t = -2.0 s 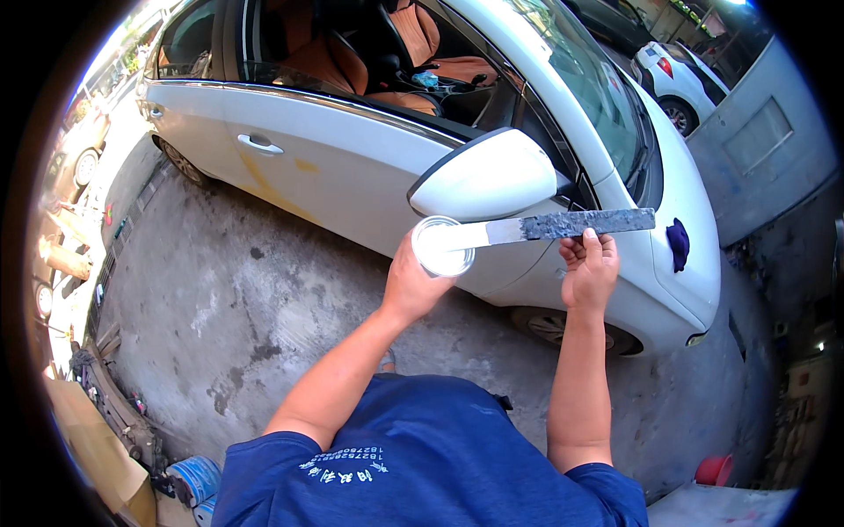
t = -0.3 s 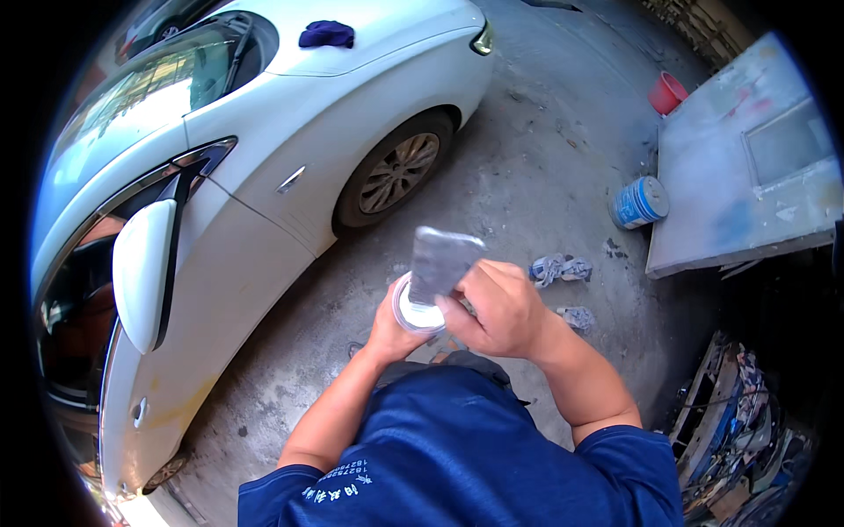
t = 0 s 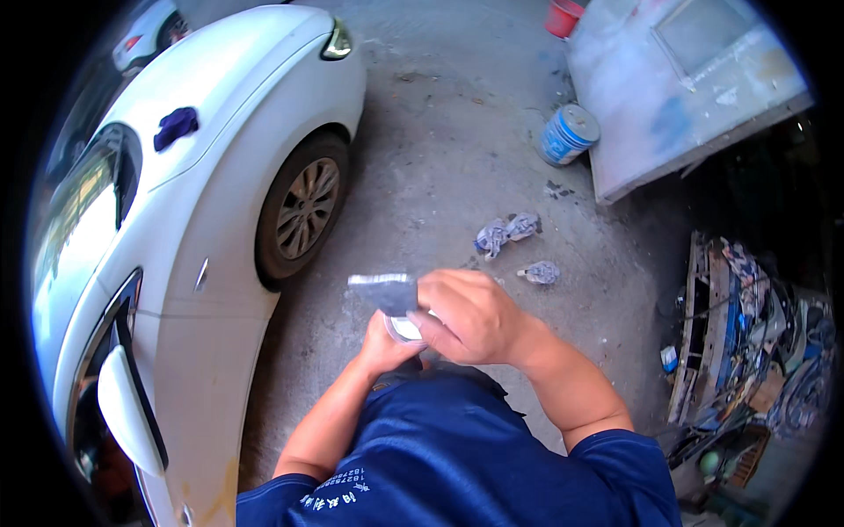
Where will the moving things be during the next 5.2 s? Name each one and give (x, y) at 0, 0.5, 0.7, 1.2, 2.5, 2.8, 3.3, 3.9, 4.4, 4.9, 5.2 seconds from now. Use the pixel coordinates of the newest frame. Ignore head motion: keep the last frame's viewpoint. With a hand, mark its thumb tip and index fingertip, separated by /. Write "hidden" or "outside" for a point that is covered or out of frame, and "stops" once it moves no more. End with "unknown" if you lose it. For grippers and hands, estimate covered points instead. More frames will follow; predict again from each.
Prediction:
clear plastic cup of white paint: (405, 327) (462, 269) (453, 236) (469, 249) (449, 233) (452, 231) (453, 231) (460, 231) (459, 233) (466, 224) (467, 221)
paint-crusted metal stirring stick: (389, 298) (389, 220) (368, 199) (412, 221) (409, 237) (412, 234) (414, 233) (425, 234) (413, 239) (409, 221) (411, 217)
white paint can with grey pouring lid: (541, 273) (541, 273) (541, 273) (541, 273) (549, 264) (555, 256) (554, 255) (537, 264) stops
white-labelled dark tint can with grey pouring lid: (522, 227) (522, 227) (522, 227) (522, 227) (522, 227) (522, 227) (522, 227) (522, 227) (524, 229) (561, 221) (554, 220)
left hand: (430, 343)/(416, 294) (468, 292)/(468, 248) (463, 258)/(455, 217) (485, 262)/(467, 235) (461, 240)/(448, 227) (465, 239)/(451, 226) (465, 240)/(451, 225) (472, 240)/(458, 224) (471, 240)/(458, 226) (478, 231)/(463, 217) (479, 228)/(465, 215)
right hand: (422, 309)/(423, 288) (502, 221)/(502, 209) (535, 276)/(535, 276) (542, 318)/(541, 321) (568, 272)/(560, 274) (575, 275)/(567, 272) (579, 276)/(569, 272) (526, 261)/(523, 266) (534, 226)/(527, 230) (565, 218)/(575, 223) (559, 220)/(570, 220)

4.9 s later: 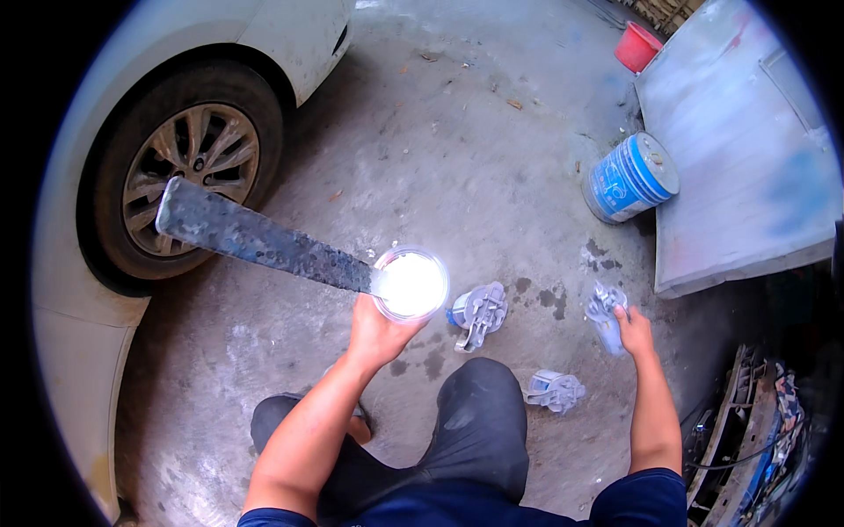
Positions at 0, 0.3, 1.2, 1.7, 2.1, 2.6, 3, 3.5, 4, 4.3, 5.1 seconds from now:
clear plastic cup of white paint: (409, 283) (410, 279) (441, 276) (464, 284) (469, 283) (473, 282) (477, 284) (479, 284) (480, 283) stops
paint-crusted metal stirring stick: (270, 244) (274, 235) (342, 185) (454, 152) (473, 145) (481, 139) (490, 139) (500, 135) (502, 136) (508, 135) (517, 142)
white-labelled dark tint can with grey pouring lid: (608, 314) (600, 313) (578, 241) (511, 258) (499, 263) (482, 268) (447, 281) (435, 290) (420, 294) (407, 297) (357, 315)
left hand: (433, 310)/(408, 266) (435, 305)/(411, 261) (455, 302)/(430, 257) (469, 313)/(441, 256) (473, 310)/(443, 253) (477, 310)/(447, 250) (479, 310)/(451, 253) (479, 309)/(452, 254) (482, 308)/(456, 257) stops
right hand: (614, 308)/(625, 321) (606, 313)/(623, 315) (659, 252)/(659, 234) (612, 249)/(638, 210) (614, 241)/(635, 212) (593, 266)/(633, 219) (567, 284)/(615, 229) (581, 267)/(614, 227) (588, 261)/(614, 225) (574, 272)/(615, 226) (553, 260)/(601, 226)

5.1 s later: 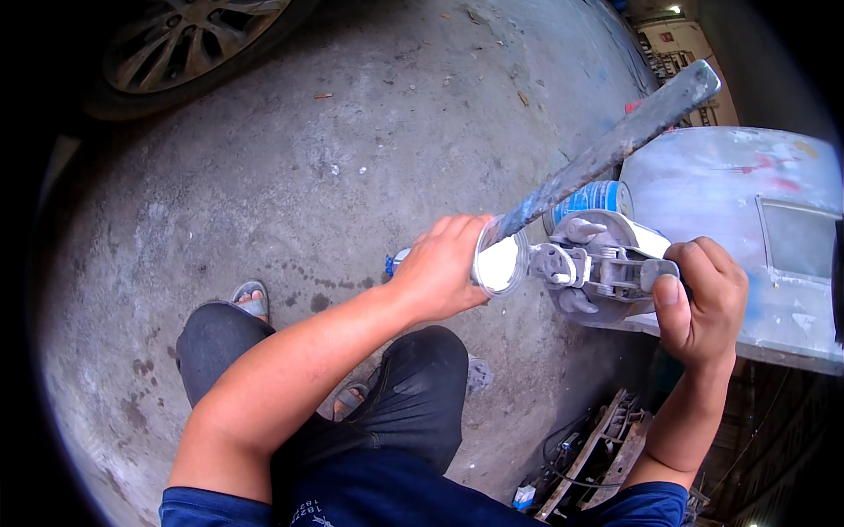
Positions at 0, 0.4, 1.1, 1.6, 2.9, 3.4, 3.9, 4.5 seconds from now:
clear plastic cup of white paint: (501, 258) (500, 255) (502, 253) (497, 253) (439, 231) (433, 230) (441, 223) (462, 222)
paint-crusted metal stirring stick: (600, 157) (601, 152) (605, 147) (594, 146) (350, 87) (322, 89) (340, 70) (447, 78)
white-labelled dark tint can with grey pouring lid: (605, 267) (600, 261) (597, 258) (602, 263) (483, 307) stops
blue-labelled yellow tint can with grey pouring lid: (398, 262) (398, 262) (398, 262) (398, 262) (398, 262) (398, 262) (441, 273) (600, 242)
left hand: (485, 283)/(488, 218) (484, 282)/(487, 216) (486, 280)/(488, 214) (485, 281)/(487, 216) (450, 267)/(443, 207) (444, 266)/(437, 210) (451, 258)/(447, 207) (462, 252)/(452, 196)
right hand: (651, 276)/(675, 267) (657, 271)/(672, 262) (637, 288)/(675, 258) (658, 285)/(677, 261) (463, 319)/(456, 320) (411, 290)/(402, 292) (501, 245)/(477, 255) (704, 267)/(690, 261)

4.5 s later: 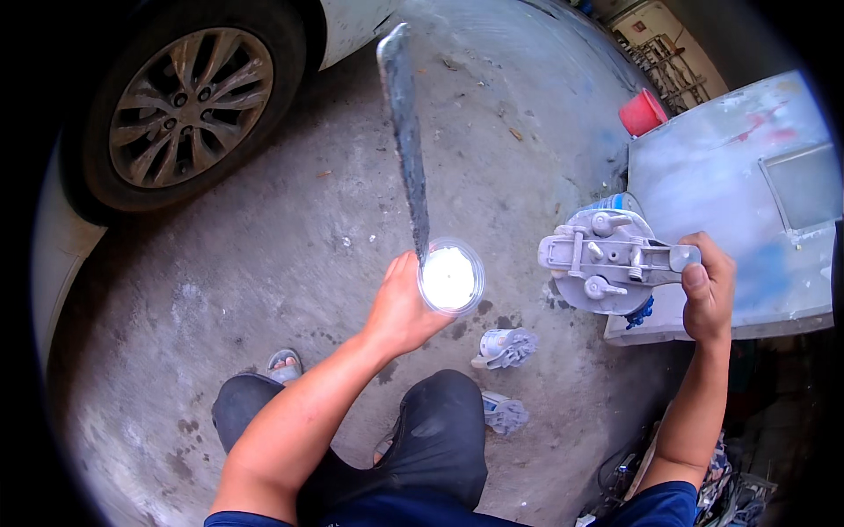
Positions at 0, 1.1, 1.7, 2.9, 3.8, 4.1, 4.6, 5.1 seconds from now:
clear plastic cup of white paint: (450, 277) (469, 278) (473, 280) stops
paint-crusted metal stirring stick: (407, 148) (495, 142) (506, 138) (513, 136) stops
left hand: (454, 304)/(436, 254) (470, 307)/(448, 246) (470, 308)/(451, 246) stops
right hand: (681, 266)/(678, 261) (662, 259)/(663, 246) (641, 265)/(652, 242) (634, 277)/(656, 250) (620, 279)/(649, 246) (630, 273)/(650, 247) (641, 273)/(649, 251) (616, 300)/(650, 257)

